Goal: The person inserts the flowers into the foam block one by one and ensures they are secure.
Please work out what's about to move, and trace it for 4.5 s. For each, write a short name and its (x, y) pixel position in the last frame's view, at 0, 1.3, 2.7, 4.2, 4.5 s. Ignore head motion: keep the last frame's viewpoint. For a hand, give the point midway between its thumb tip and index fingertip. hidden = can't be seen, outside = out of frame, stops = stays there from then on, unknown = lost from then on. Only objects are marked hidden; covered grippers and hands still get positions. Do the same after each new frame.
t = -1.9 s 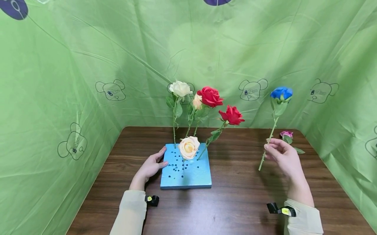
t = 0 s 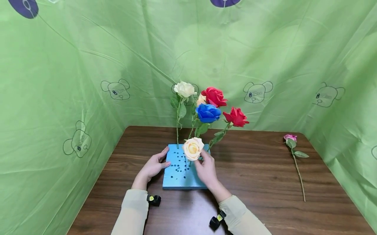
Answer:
right hand: (192, 153) (189, 158) stops

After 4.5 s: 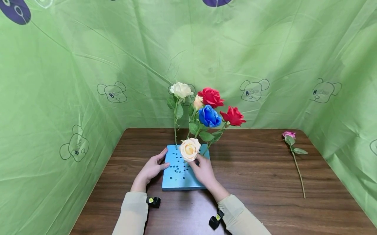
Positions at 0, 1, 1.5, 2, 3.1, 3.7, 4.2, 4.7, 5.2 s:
pink artificial rose: (293, 154) (293, 154) (293, 154) (293, 154) (293, 154) (292, 153) (294, 149) (295, 144) (288, 124)
right hand: (187, 161) (189, 162) (203, 161) (246, 161) (302, 173) (299, 173) unknown

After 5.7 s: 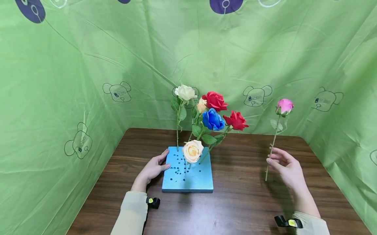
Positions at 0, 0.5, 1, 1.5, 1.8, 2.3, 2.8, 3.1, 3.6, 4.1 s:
pink artificial rose: (278, 124) (268, 122) (259, 133) (238, 143) (225, 149) (215, 152) (211, 155) (209, 152) (205, 148) (205, 149)
right hand: (269, 156) (257, 157) (240, 163) (216, 171) (203, 173) (192, 168) (191, 169) (189, 167) stops

